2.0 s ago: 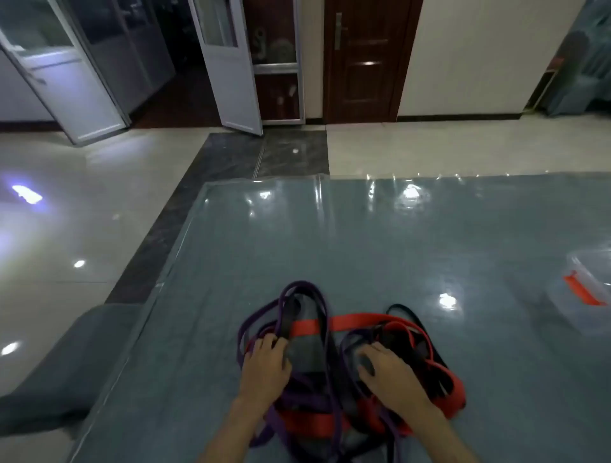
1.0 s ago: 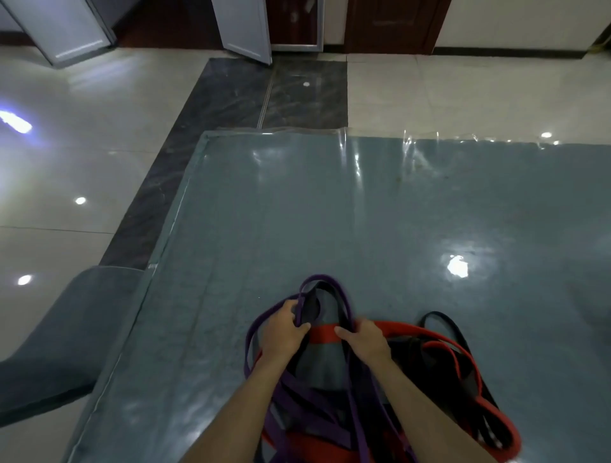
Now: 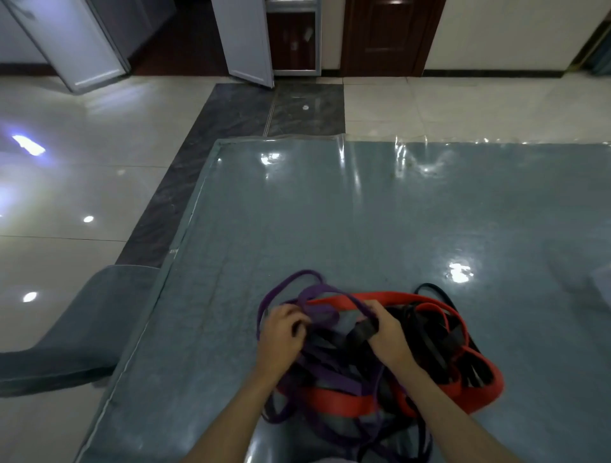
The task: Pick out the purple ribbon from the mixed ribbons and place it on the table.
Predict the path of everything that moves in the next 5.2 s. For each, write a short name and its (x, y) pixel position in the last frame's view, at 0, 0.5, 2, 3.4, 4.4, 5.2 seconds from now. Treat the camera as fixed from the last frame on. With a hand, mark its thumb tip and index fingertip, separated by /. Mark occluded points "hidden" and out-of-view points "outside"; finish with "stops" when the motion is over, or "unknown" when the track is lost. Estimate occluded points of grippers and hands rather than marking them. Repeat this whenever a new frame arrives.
purple ribbon: (323, 348) (298, 339) (261, 311) (260, 260) (248, 266) (280, 245)
wide black ribbon: (358, 339) (345, 345) stops
left hand: (300, 328)/(307, 322) (262, 315)/(254, 305) (235, 260)/(215, 250) (271, 242)/(264, 234) (246, 229)/(237, 220) (274, 261)/(302, 211)
right hand: (370, 332)/(359, 311) (349, 357)/(345, 319) (292, 389)/(298, 369) (288, 284)/(291, 266) (297, 276)/(310, 220) (295, 256)/(290, 215)

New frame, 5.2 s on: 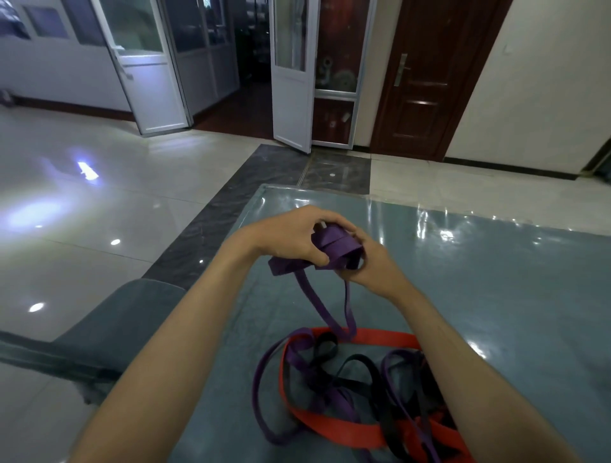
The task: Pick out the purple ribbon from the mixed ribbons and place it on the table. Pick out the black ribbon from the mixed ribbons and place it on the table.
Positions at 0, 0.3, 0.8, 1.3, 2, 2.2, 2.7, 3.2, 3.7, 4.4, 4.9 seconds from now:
purple ribbon: (329, 253) (343, 256) (416, 290) (525, 302) outside outside outside outside outside outside outside
left hand: (327, 260)/(353, 227) (312, 263)/(329, 233) (389, 287)/(410, 257) (600, 312)/outside outside outside outside outside outside (575, 439)/(558, 427) (494, 420)/(490, 400)
right hand: (335, 271)/(337, 235) (365, 264)/(362, 233) (462, 280)/(469, 257) outside outside outside outside outside outside outside (550, 453)/(534, 431)

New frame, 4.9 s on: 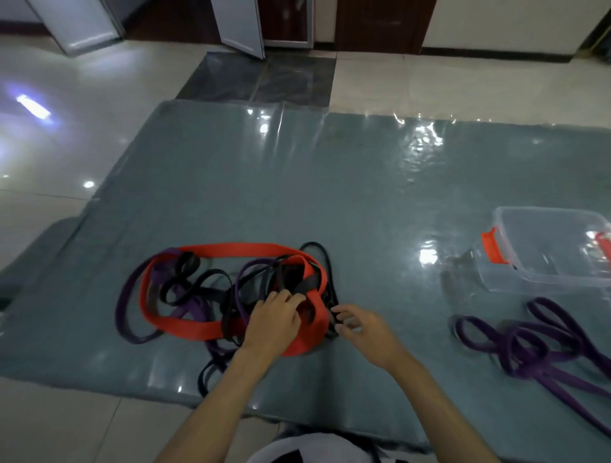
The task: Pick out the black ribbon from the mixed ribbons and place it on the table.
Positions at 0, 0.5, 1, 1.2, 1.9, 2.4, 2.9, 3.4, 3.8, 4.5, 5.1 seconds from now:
thin black ribbon: (301, 282) (301, 282) (301, 282) (301, 282) (279, 280) (280, 241) (261, 220) (234, 215) (249, 217) (245, 203) (246, 200)
purple ribbon: (186, 301) (186, 301) (206, 300) (189, 296) (122, 299) (26, 297) stops
wide red ribbon: (243, 296) (246, 299) (244, 300) (233, 300) (203, 302) stops
left hand: (295, 309)/(303, 294) (271, 346)/(253, 310) (217, 279)/(220, 264) (216, 273)/(219, 254) (193, 254)/(200, 246) (222, 253)/(230, 245) (239, 231)/(241, 231) (195, 202)/(189, 192) (216, 213)/(218, 208) (217, 209)/(220, 210) (205, 204)/(195, 198)
right hand: (338, 329)/(332, 314) (303, 329)/(301, 307) (303, 320)/(314, 301) (287, 320)/(309, 283) (260, 262)/(252, 256) (245, 212)/(247, 217) (221, 204)/(226, 191) (274, 277)/(271, 271) (259, 219)/(261, 220) (260, 230)/(241, 210) (266, 206)/(262, 203)

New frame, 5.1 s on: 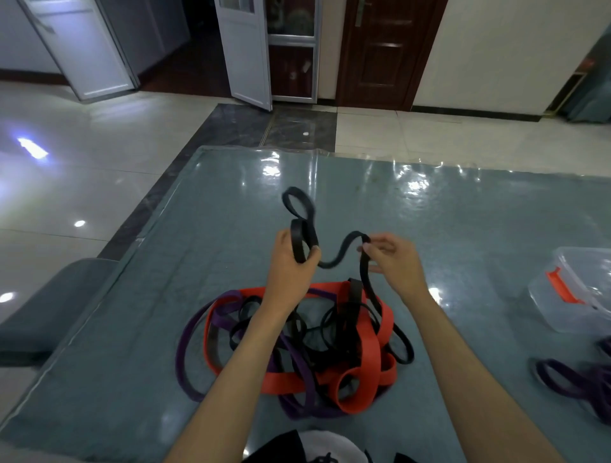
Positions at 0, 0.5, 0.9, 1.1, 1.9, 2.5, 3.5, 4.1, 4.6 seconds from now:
thin black ribbon: (313, 241) (317, 252) (305, 240) (308, 242) (332, 263) (331, 258) (370, 241) (369, 254) (369, 257)
left hand: (316, 245)/(314, 240) (339, 255)/(328, 241) (316, 241)/(310, 232) (314, 245)/(309, 236) (321, 264)/(320, 251) (340, 269)/(335, 246) (334, 337)/(328, 324) (318, 295)/(306, 282) (309, 254)/(296, 239)
right hand: (365, 247)/(363, 244) (341, 236)/(339, 229) (358, 306)/(347, 297) (365, 280)/(362, 270) (358, 245)/(359, 236) (333, 261)/(329, 237) (384, 230)/(385, 221) (394, 247)/(396, 238) (396, 255)/(398, 246)

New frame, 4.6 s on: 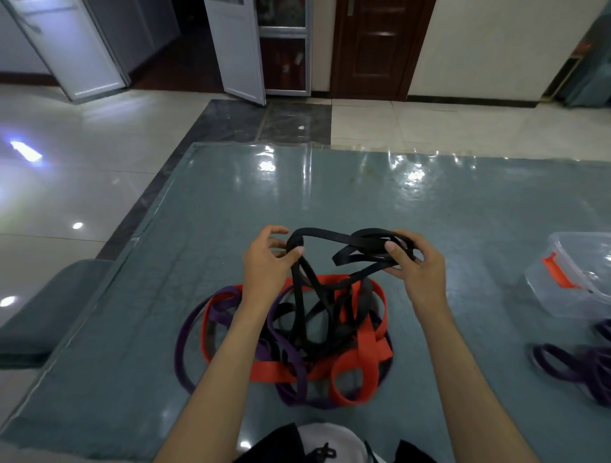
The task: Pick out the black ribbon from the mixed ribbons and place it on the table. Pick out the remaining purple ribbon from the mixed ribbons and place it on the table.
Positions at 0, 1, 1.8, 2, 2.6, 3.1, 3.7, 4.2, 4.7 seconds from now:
thin black ribbon: (363, 248) (344, 289) (366, 288) (364, 282) (374, 277) (454, 321) (465, 383) (468, 388) (468, 388)
left hand: (302, 247)/(289, 232) (277, 303)/(284, 286) (312, 301)/(317, 293) (308, 281)/(309, 281) (362, 283)/(363, 286) (450, 336)/(453, 334) (458, 398)/(446, 386) (388, 375)/(386, 371) (329, 382)/(333, 370)
right hand: (390, 245)/(392, 236) (377, 288)/(376, 284) (393, 287)/(395, 282) (394, 283)/(395, 279) (389, 291)/(395, 293) (461, 345)/(467, 343) (485, 407)/(476, 385) (441, 351)/(434, 343) (393, 370)/(374, 355)

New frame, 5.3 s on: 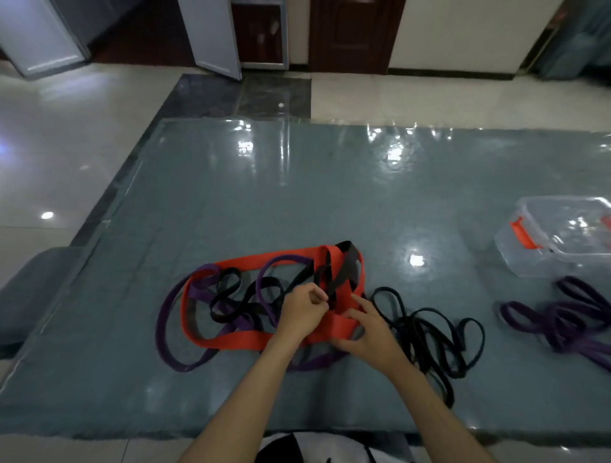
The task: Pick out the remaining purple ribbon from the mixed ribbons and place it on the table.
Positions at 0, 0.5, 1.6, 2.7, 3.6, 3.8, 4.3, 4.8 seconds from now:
purple ribbon: (243, 320) (245, 320) (257, 300) (257, 309) (261, 338) (264, 340) (266, 341) (270, 343)
wide red ribbon: (291, 301) (297, 300) (305, 297) (285, 297) (286, 304) stops
left hand: (323, 304)/(326, 302) (296, 322)/(275, 304) (273, 269)/(268, 266) (274, 270)/(271, 265) (214, 351)/(202, 349) (231, 339)/(210, 329) (236, 324)/(238, 311) (219, 365)/(214, 336)
right hand: (331, 342)/(336, 316) (358, 296)/(360, 293) (399, 267)/(392, 265) (347, 265)/(342, 255) (319, 321)/(320, 310) (328, 330)/(325, 319) (296, 389)/(290, 367) (308, 371)/(296, 362)

